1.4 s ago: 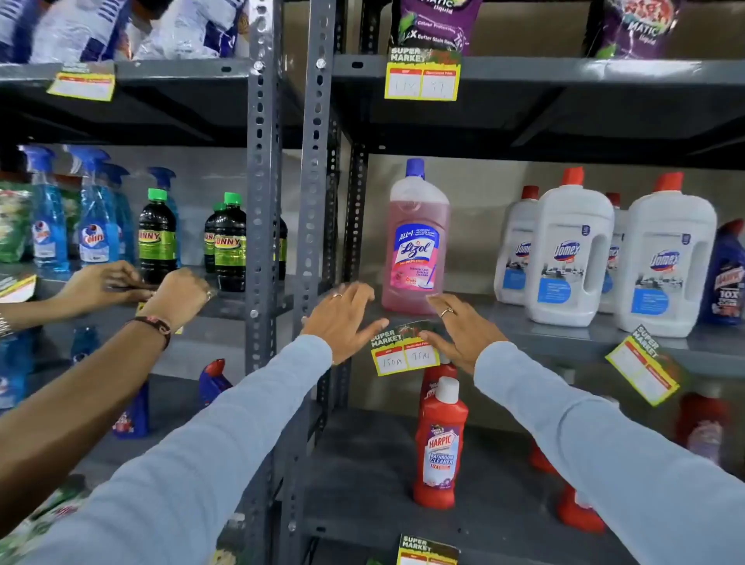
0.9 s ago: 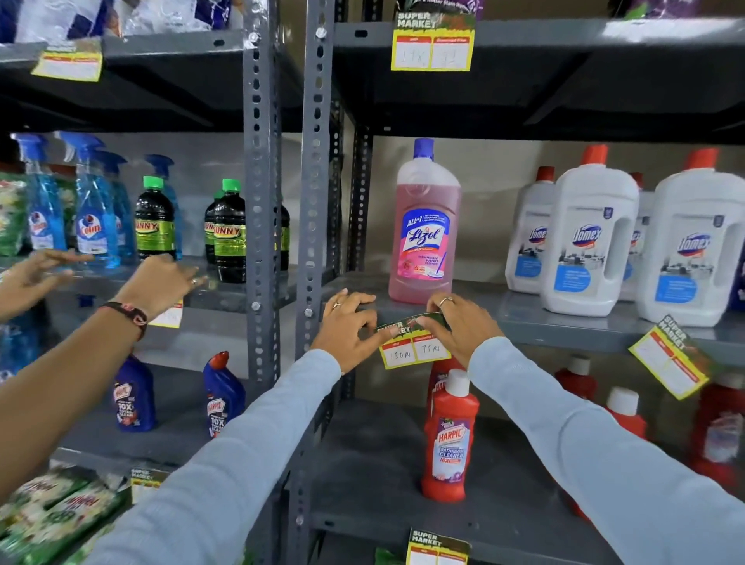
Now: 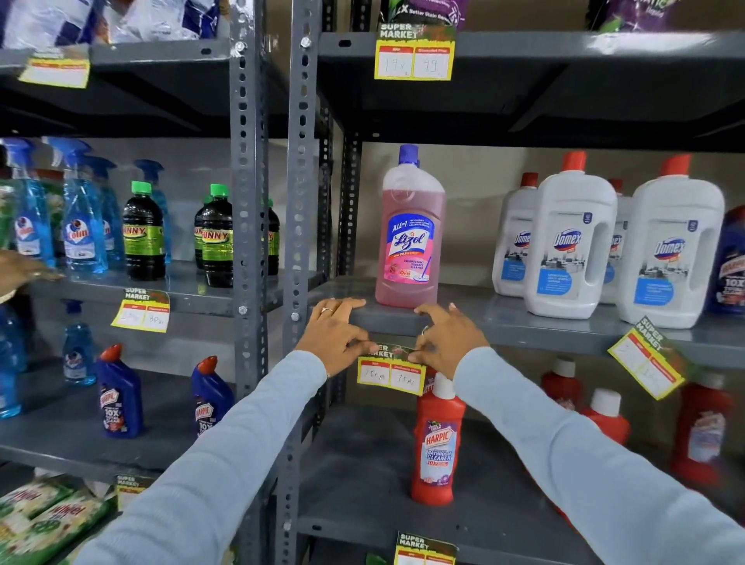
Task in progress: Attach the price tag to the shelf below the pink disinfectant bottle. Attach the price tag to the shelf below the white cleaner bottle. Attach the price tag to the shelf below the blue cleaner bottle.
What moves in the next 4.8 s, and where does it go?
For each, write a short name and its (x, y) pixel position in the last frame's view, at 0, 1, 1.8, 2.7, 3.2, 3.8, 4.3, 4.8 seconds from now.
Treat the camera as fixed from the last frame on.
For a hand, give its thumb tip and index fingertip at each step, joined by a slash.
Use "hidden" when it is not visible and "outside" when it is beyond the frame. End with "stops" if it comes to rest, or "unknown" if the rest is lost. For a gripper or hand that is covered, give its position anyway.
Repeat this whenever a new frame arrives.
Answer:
yellow supermarket price tag: (391, 369) (389, 342) (368, 339) stops
yellow supermarket price tag: (647, 359) (647, 359) (647, 359) (682, 375) (672, 391) (664, 367) (670, 368) (670, 368)
left hand: (375, 343)/(366, 345) (394, 317)/(355, 316) (441, 319)/(461, 263) (666, 339)/(646, 347) (651, 374)/(631, 372) (643, 347)/(621, 353) (673, 344)/(637, 329) outside
right hand: (410, 355)/(414, 350) (412, 322)/(439, 317) (609, 340)/(633, 319) (698, 355)/(694, 361) (689, 378)/(687, 369) (678, 343)/(688, 348) (698, 355)/(714, 343) outside

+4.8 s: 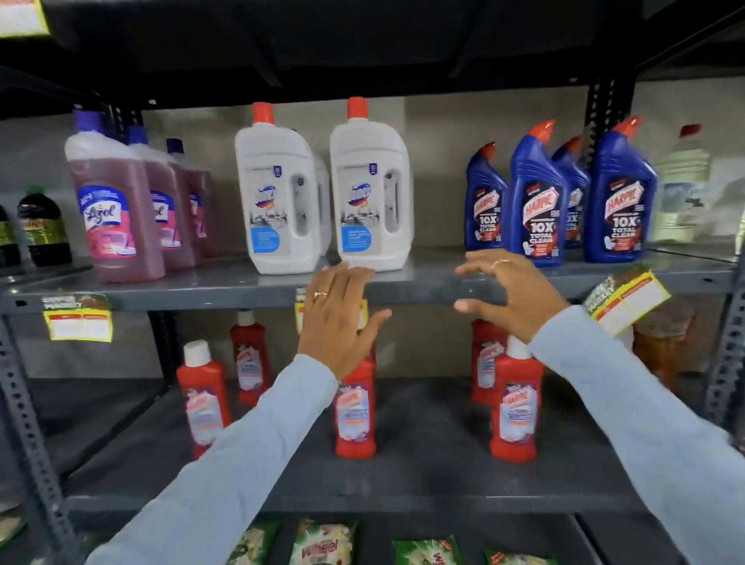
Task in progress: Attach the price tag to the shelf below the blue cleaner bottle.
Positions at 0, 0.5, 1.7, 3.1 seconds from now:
yellow supermarket price tag: (626, 298) (625, 305) (609, 307) (604, 305)
left hand: (385, 305)/(369, 273) (616, 304)/(567, 302) (592, 280)/(569, 282) (575, 281)/(578, 257)
right hand: (456, 306)/(457, 272) (628, 276)/(621, 268) (635, 280)/(635, 287) (713, 258)/(713, 244)

